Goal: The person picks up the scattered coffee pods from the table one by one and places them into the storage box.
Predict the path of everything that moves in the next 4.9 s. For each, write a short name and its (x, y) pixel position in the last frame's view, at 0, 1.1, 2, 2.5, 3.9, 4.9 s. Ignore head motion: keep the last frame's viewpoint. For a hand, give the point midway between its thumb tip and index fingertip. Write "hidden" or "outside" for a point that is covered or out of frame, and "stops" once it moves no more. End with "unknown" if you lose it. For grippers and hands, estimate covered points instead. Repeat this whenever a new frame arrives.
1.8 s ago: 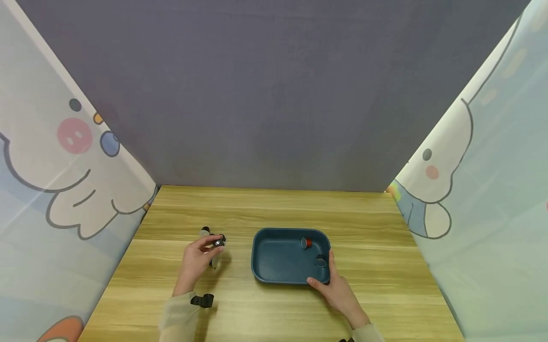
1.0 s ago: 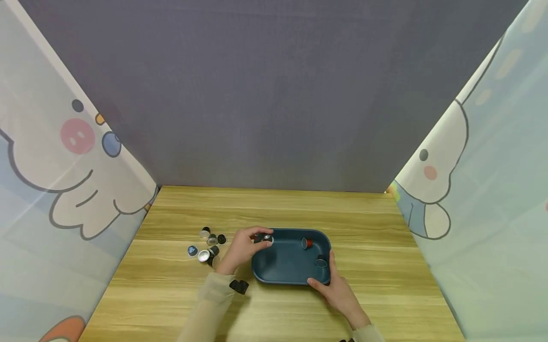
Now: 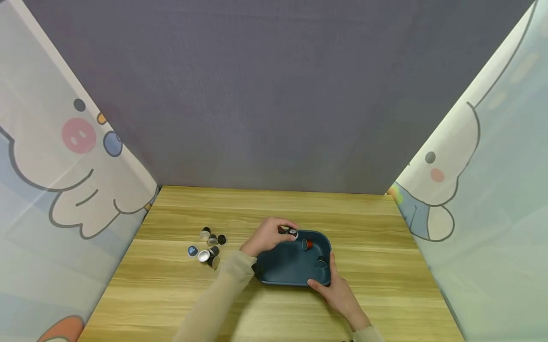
dark coffee pod with white label: (293, 234) (305, 245) (305, 256) stops
left hand: (298, 238) (310, 251) (311, 266) (311, 265) (301, 245) (264, 241)

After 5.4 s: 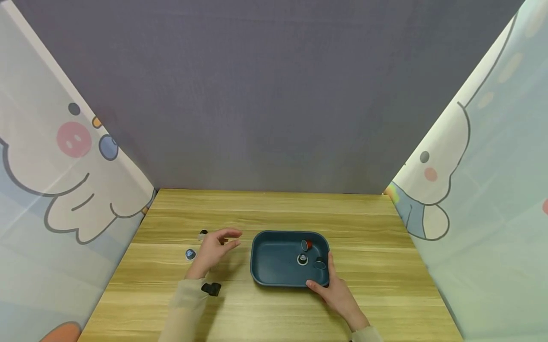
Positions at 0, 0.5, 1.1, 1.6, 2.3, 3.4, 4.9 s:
black coffee pod with foil lid: (211, 264) (211, 264) (211, 264) (212, 268) (211, 268) (215, 258) (261, 230)
left hand: (238, 242) (214, 250) (210, 267) (212, 274) (212, 273) (214, 262) (265, 235)

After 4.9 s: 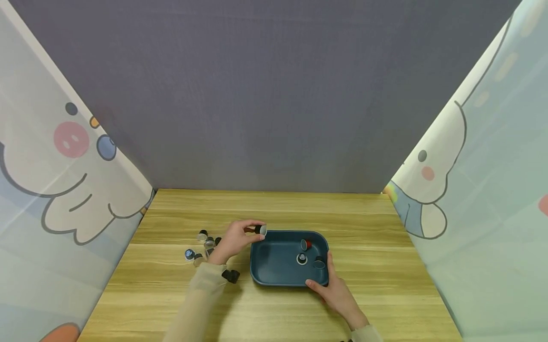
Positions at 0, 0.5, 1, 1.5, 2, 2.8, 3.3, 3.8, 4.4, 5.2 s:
black coffee pod with foil lid: (260, 230) (279, 230) (289, 233) (294, 238) (294, 243) (294, 246) stops
left hand: (264, 235) (284, 235) (294, 238) (299, 244) (299, 249) (298, 251) (299, 250) (298, 243) (285, 234) (248, 235)

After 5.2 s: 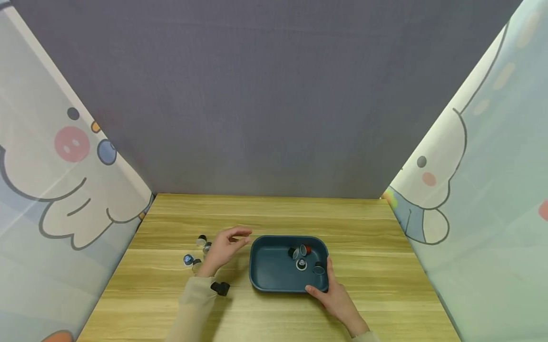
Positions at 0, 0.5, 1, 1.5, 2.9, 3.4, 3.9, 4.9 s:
left hand: (247, 240) (225, 247) (208, 257) (195, 265) (196, 272) (195, 272) (194, 269) (197, 261)

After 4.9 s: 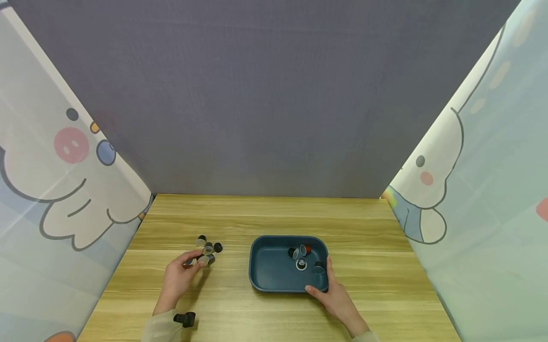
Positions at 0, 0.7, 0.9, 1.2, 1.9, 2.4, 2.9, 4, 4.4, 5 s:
gray coffee pod with foil lid: (202, 259) (211, 255) (213, 254) (219, 252) (241, 251) (268, 248) (285, 243) (291, 241) (293, 248) (299, 252)
left hand: (197, 262) (207, 259) (210, 259) (217, 257) (241, 254) (271, 251) (288, 245) (294, 244) (296, 252) (302, 256)

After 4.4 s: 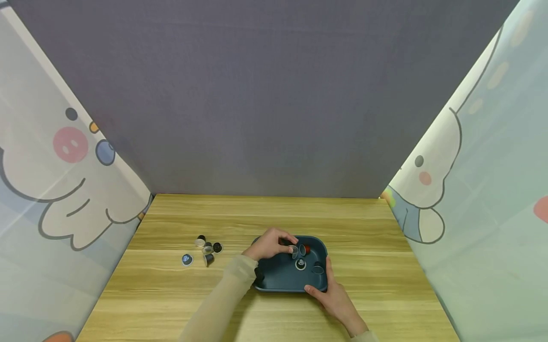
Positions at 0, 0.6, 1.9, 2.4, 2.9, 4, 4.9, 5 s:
left hand: (295, 251) (301, 256) (302, 250) (297, 242) (287, 234) (246, 241) (182, 253) (181, 255)

